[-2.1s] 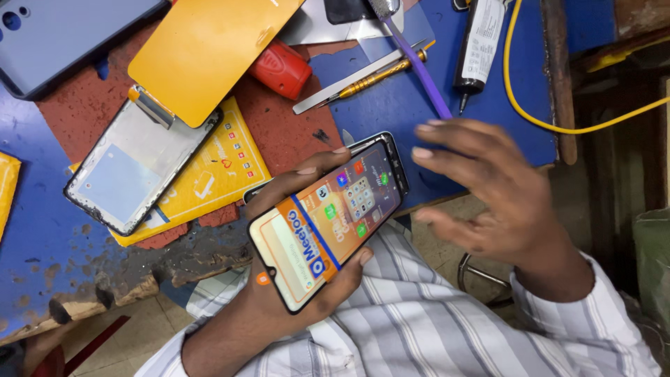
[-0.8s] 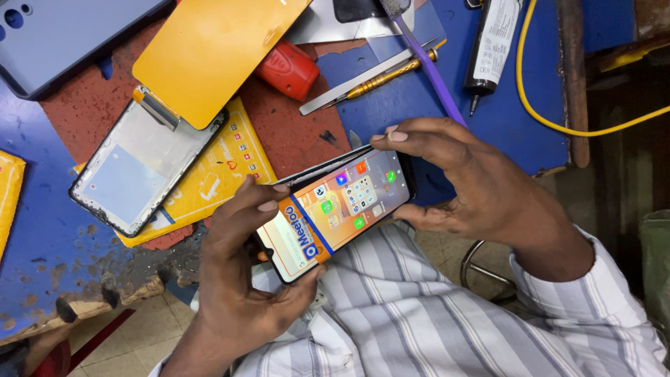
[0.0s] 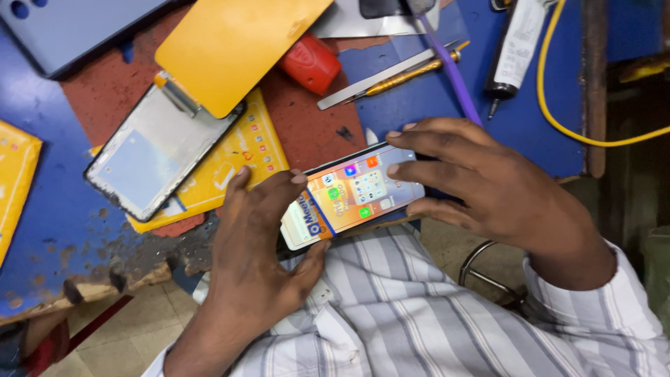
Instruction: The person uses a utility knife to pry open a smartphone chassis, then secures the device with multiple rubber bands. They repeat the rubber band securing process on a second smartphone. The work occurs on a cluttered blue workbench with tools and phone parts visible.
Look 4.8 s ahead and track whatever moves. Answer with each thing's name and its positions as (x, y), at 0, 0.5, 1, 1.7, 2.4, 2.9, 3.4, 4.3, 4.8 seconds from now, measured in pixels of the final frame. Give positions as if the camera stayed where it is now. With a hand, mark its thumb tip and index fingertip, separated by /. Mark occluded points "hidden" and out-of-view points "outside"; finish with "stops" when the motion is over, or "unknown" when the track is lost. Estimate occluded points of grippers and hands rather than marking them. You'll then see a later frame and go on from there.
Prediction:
mint green smartphone: (351, 196) (346, 190) (342, 192) (350, 200) (281, 170) (230, 175) (199, 200) (200, 152) (70, 232)
small black cap: hidden hidden hidden hidden hidden hidden hidden (21, 130) (52, 118)
left hand: (321, 242)/(294, 179) (323, 240)/(299, 169) (300, 217)/(265, 157) (303, 224)/(280, 202) (213, 170)/(224, 125) (162, 183)/(166, 138) (156, 235)/(137, 179) outside outside
right hand: (413, 220)/(397, 167) (414, 211)/(391, 179) (396, 204)/(394, 178) (400, 206)/(399, 178) (323, 199)/(318, 165) (281, 205)/(277, 170) (242, 217)/(232, 181) (197, 184)/(188, 122) (149, 224)/(141, 200)

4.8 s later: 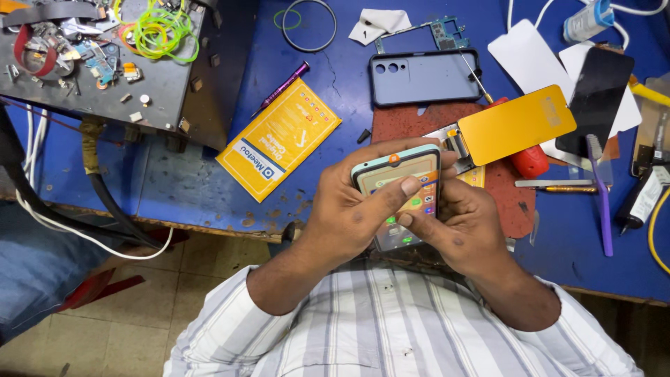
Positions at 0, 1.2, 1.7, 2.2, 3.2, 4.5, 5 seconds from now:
mint green smartphone: (401, 198) (321, 196) (260, 211) (222, 214) (277, 195) (294, 213) (342, 226)
green rubber band: hidden hidden hidden hidden (343, 97) (323, 157) (392, 181)
left hand: (413, 180)/(430, 143) (320, 183)/(329, 142) (269, 200)/(273, 165) (230, 202)/(229, 168) (289, 181)/(293, 143) (310, 209)/(322, 179) (360, 225)/(364, 207)
right hand: (408, 214)/(405, 198) (352, 219)/(349, 198) unknown

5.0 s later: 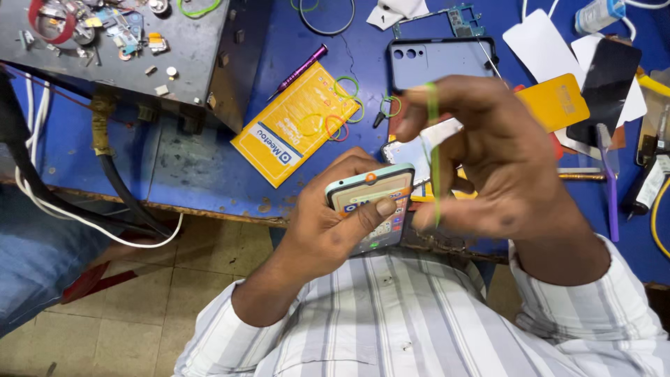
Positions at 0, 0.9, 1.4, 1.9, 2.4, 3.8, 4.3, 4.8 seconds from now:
mint green smartphone: (372, 207) (386, 125) (427, 167) (430, 205) (388, 150) (377, 216) (339, 200) (342, 178)
green rubber band: (433, 157) (451, 194) (463, 175) (458, 180) (405, 146) (362, 207) (318, 188) (327, 165)
left hand: (391, 205)/(394, 189) (312, 60)/(358, 38) (452, 153)/(438, 101) (451, 198)/(450, 159) (389, 123)/(365, 81) (391, 221)/(395, 182) (353, 190)/(356, 172) (356, 168)/(361, 146)
right hand: (422, 206)/(419, 119) (607, 251)/(575, 281) (468, 223)/(455, 162) (453, 187)/(447, 151) (467, 213)/(477, 205) (458, 182)/(463, 153) unknown

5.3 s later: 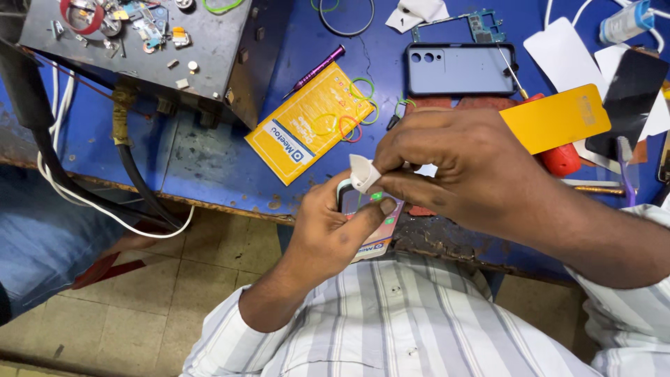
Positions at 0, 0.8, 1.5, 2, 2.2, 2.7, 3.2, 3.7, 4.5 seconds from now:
mint green smartphone: (372, 217) (344, 186) (410, 204) (420, 219) (389, 215) (287, 199) (338, 203) (387, 220) (413, 157)
green rubber band: (326, 171) (310, 178) (350, 186) (372, 191) (380, 193) (259, 191) (317, 189) (367, 211) (372, 174)
green rubber band: (361, 89) (361, 89) (361, 89) (361, 89) (361, 89) (354, 93) (353, 139) (407, 189) (421, 146)
white cloth scrap: (363, 173) (406, 183) (467, 206) (370, 172) (397, 49) (396, 41) stops
left hand: (386, 204)/(390, 185) (353, 172)/(342, 149) (427, 209)/(445, 186) (427, 221)/(437, 208) (406, 203)/(414, 183) (296, 181)/(296, 159) (347, 191)/(358, 160) (402, 215)/(388, 202) (339, 94)/(386, 79)
right hand: (382, 188)/(383, 167) (410, 201)/(408, 199) (471, 202)/(475, 186) (406, 169)/(397, 149) (411, 62)/(409, 42) (357, 94)/(371, 80) (381, 137)/(390, 127) (413, 255)/(397, 142) (575, 236)/(565, 262)

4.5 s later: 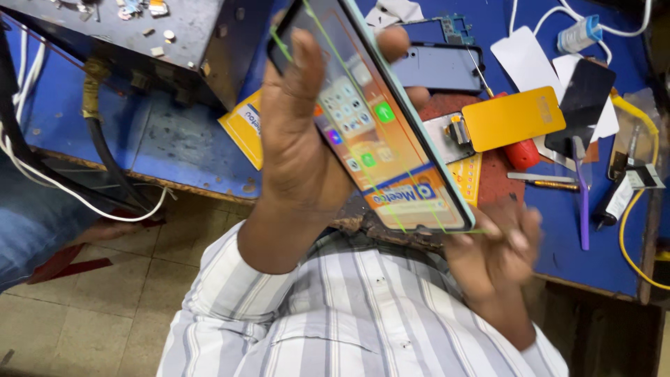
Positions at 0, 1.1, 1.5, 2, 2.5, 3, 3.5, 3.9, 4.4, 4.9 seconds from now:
mint green smartphone: (368, 120) (391, 212) (363, 193) (267, 205) (263, 196) (307, 197) (335, 176) (275, 178) (273, 142) (274, 168)
green rubber band: (330, 136) (384, 198) (345, 181) (242, 207) (244, 194) (291, 185) (318, 157) (269, 184) (258, 173) (247, 163)
green rubber band: (382, 120) (418, 197) (377, 185) (278, 200) (280, 188) (325, 184) (358, 165) (299, 161) (289, 158) (279, 155)
red rubber band: (322, 118) (322, 118) (322, 118) (322, 118) (324, 113) (372, 149) (357, 151) (311, 160) (313, 172) (305, 184)
left hand: (296, 51)/(343, 43) (410, 208)/(417, 182) (373, 175)/(374, 137) (274, 192)/(282, 162) (276, 180)/(285, 150) (325, 189)/(332, 153) (353, 217)/(295, 122) (299, 204)/(301, 124) (310, 175)/(271, 109) (235, 144)/(288, 103)
right hand: (526, 220)/(518, 243) (417, 203)/(413, 181) (399, 206)/(411, 163) (358, 131)/(360, 121) (329, 105)/(335, 97) (367, 144)/(363, 144) (351, 173)/(350, 144) (358, 190)/(368, 162) (319, 198)/(327, 172) (327, 210)/(328, 188)

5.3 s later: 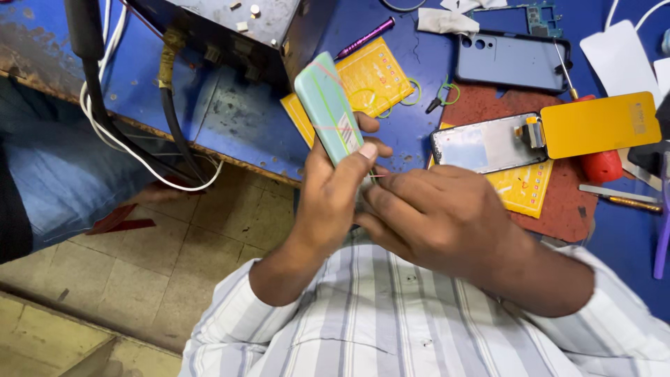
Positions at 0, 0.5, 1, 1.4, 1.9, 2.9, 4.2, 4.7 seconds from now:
mint green smartphone: (335, 120) (312, 141) (342, 155) (359, 167) (449, 173) (313, 181) (433, 156) (396, 115)
green rubber band: (311, 147) (307, 144) (322, 162) (337, 175) (334, 176) (328, 179) hidden hidden
green rubber band: (341, 137) (335, 129) (357, 153) (370, 168) (344, 175) (301, 188) hidden hidden
red rubber band: (361, 168) (355, 184) (341, 162) (359, 156) (426, 182) (320, 184) hidden (409, 119)
yellow rubber band: (362, 101) (362, 101) (362, 101) (362, 101) (362, 101) (360, 102) (448, 153) (390, 119)
left hand: (369, 146)/(368, 117) (321, 160)/(342, 84) (319, 161)/(379, 99) (337, 177)/(407, 104) (325, 186)/(369, 182) (318, 172)/(331, 126) (445, 176)/(442, 81) (411, 132)/(381, 57)
right hand: (364, 211)/(375, 195) (400, 232)/(414, 225) (388, 238)/(403, 236) (426, 225)/(440, 216) (437, 184)/(446, 140) (367, 105)/(373, 99) (455, 178)/(480, 125) (399, 203)/(422, 191)

